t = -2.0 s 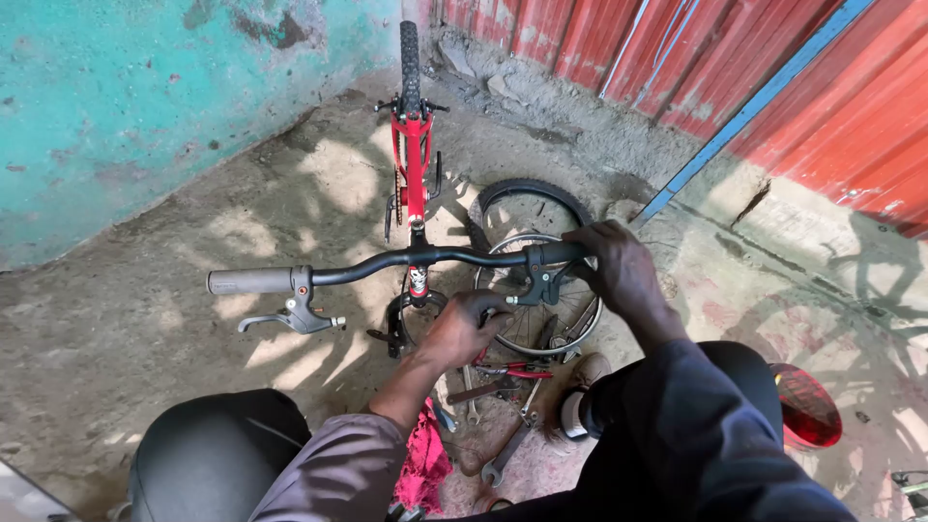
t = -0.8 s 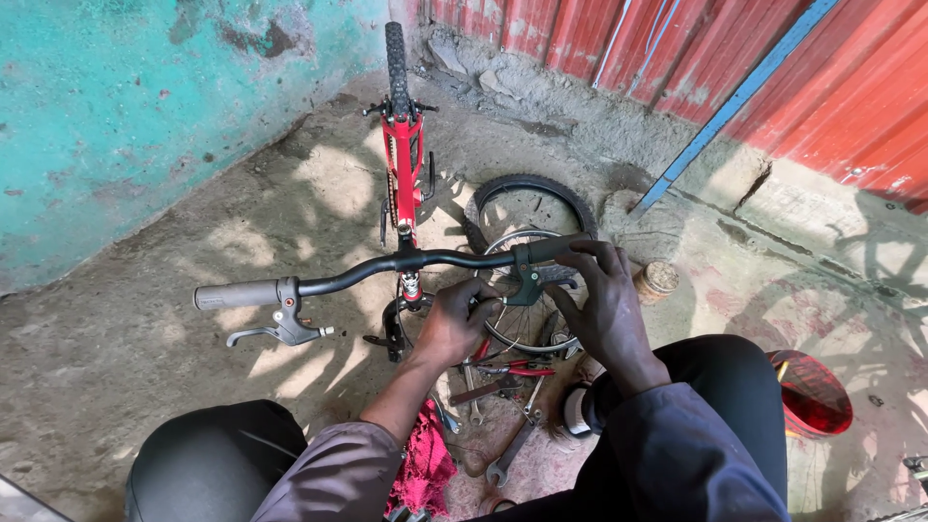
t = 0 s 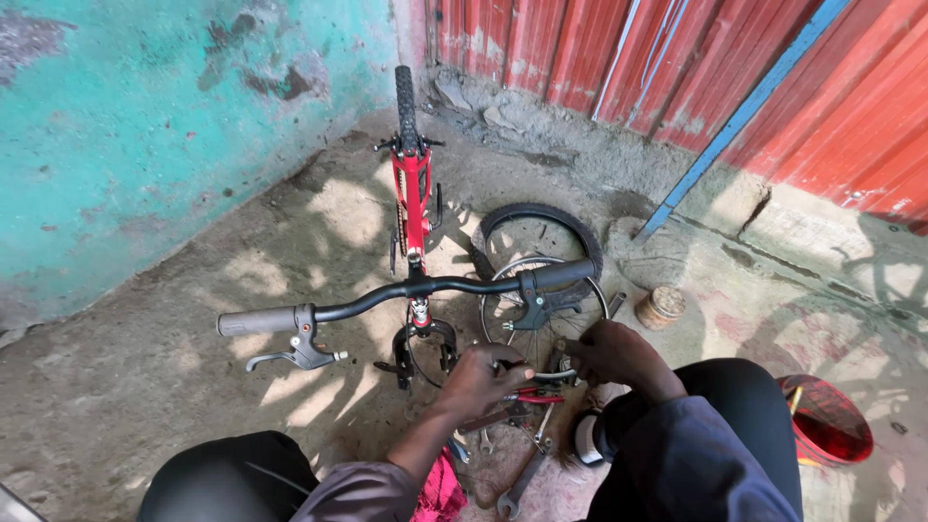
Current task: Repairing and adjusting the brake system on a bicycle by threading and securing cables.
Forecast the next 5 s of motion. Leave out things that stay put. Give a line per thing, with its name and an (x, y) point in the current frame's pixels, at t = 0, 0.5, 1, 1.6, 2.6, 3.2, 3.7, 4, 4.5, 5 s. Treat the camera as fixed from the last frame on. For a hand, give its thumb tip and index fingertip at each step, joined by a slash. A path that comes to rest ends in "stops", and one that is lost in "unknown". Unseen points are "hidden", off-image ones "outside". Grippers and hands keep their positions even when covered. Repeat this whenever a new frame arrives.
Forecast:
black brake cable: (510, 365) (518, 361) (512, 357) (508, 354) (520, 358) (544, 385) (513, 372) (525, 371) (503, 391) (553, 401)
left hand: (534, 380)/(524, 372) (531, 358)/(532, 365) (531, 355)/(533, 363) (531, 348)/(526, 353) (541, 345)/(550, 352) (568, 395)/(558, 407) (498, 352)/(517, 365) (530, 393)/(529, 383) (497, 353)/(496, 349) (490, 365)/(482, 371)
right hand: (567, 352)/(577, 357) (570, 331)/(578, 336) (576, 324)/(595, 292) (568, 306)/(566, 258) (567, 310)/(569, 259) (569, 319)/(599, 256) (554, 403)/(549, 377) (538, 348)/(537, 337) (499, 406)/(487, 395) (560, 342)/(557, 340)

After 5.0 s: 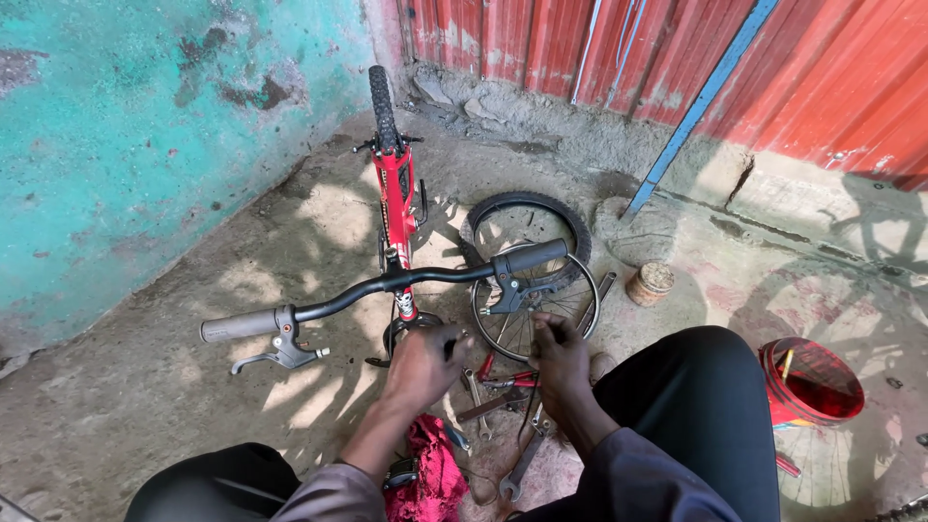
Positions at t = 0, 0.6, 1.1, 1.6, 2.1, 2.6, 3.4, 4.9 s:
black brake cable: (535, 380) (525, 377) (524, 376) (532, 373) (505, 337) (500, 347) (491, 343) (487, 344)
left hand: (469, 349)/(463, 356) (541, 294)/(510, 248) (536, 273)/(507, 261) (542, 275)/(512, 251) (483, 290)/(470, 307) (471, 320)/(476, 321) (478, 308)/(482, 311) (484, 314)/(486, 309)
right hand: (538, 323)/(535, 320) (525, 321)/(519, 321) (531, 314)/(523, 313) (524, 322)/(519, 318) (505, 325)/(505, 327) (505, 324)/(503, 328) (501, 323)/(498, 328) (496, 326)/(494, 330)

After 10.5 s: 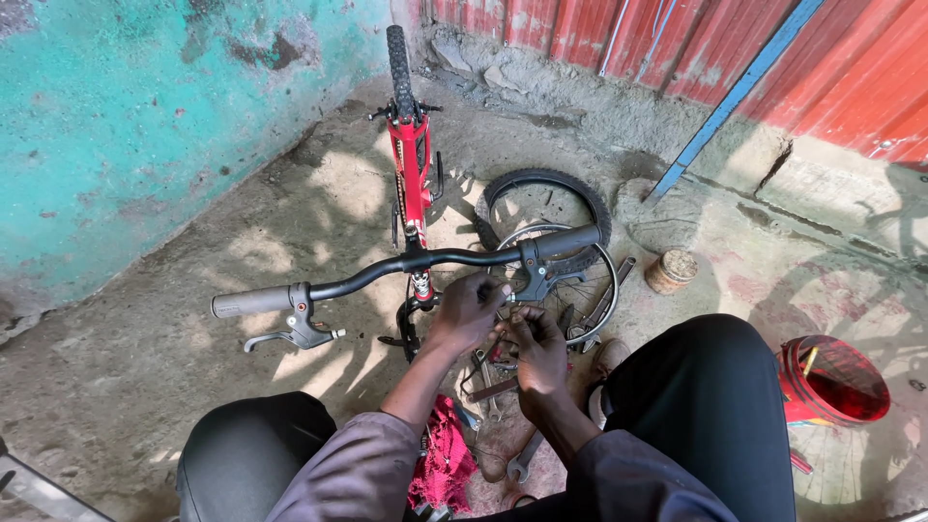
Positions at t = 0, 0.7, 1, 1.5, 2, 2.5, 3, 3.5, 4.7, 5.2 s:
black brake cable: (500, 336) (499, 339) (495, 328) (497, 321) (503, 311) (496, 314) (499, 306) (498, 305) (495, 294) (499, 294)
left hand: (507, 294)/(509, 301) (503, 296)/(503, 299) (502, 293)/(502, 296) (502, 312)/(503, 304) (496, 301)/(506, 302) (495, 301)/(500, 297) (495, 299)/(501, 297) (494, 299)/(500, 296) (495, 297)/(503, 291) (504, 295)/(507, 293)
right hand: (515, 312)/(514, 316) (511, 314)/(511, 313) (508, 309)/(510, 312) (501, 316)/(514, 311) (507, 306)/(517, 304) (511, 307)/(513, 306) (511, 296)/(513, 311) (512, 299)/(511, 315) (518, 303)/(514, 293) (517, 303)/(514, 293)

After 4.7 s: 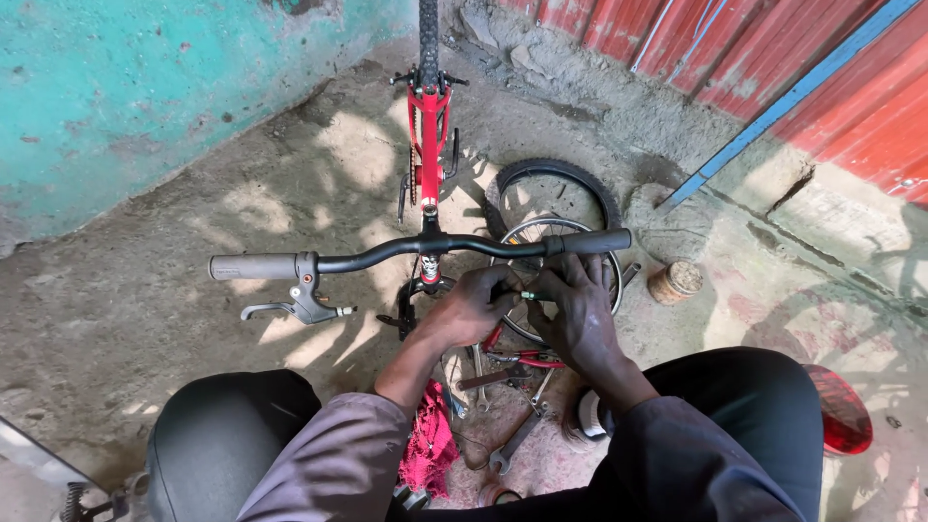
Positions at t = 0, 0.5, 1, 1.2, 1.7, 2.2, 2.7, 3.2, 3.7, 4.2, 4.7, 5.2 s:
right hand: (535, 307)/(534, 295) (535, 306)/(534, 296) (528, 300)/(534, 299) (535, 306)/(535, 295) (525, 307)/(529, 288) (604, 264)/(618, 251) (606, 261)/(626, 245) (548, 308)/(553, 290) (538, 312)/(538, 290) stops

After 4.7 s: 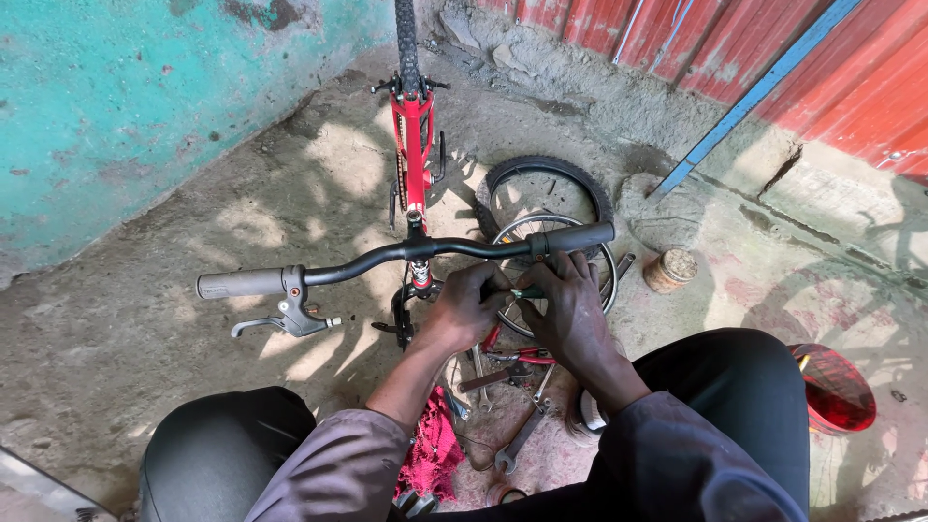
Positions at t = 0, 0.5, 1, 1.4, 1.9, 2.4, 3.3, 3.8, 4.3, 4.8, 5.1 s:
black brake cable: (503, 291) (504, 294) (505, 293) (505, 293) (506, 291) (505, 292) (505, 290) (504, 291) (488, 301) (457, 325) (451, 350)
left hand: (501, 301)/(507, 295) (502, 295)/(507, 293) (505, 292)/(507, 295) (504, 291)/(509, 297) (507, 289)/(508, 297) (506, 294)/(510, 299) (507, 295)/(508, 297) (506, 298)/(509, 297) (487, 321)/(490, 309) (453, 342)/(446, 350) (463, 356)/(457, 383)
right hand: (523, 305)/(521, 287) (522, 304)/(522, 287) (522, 304)/(521, 289) (521, 303)/(520, 291) (521, 303)/(519, 290) (522, 303)/(520, 292) (518, 307)/(516, 291) (515, 303)/(520, 294) (518, 308)/(516, 284) (506, 402)/(513, 383) (455, 439)/(449, 405)

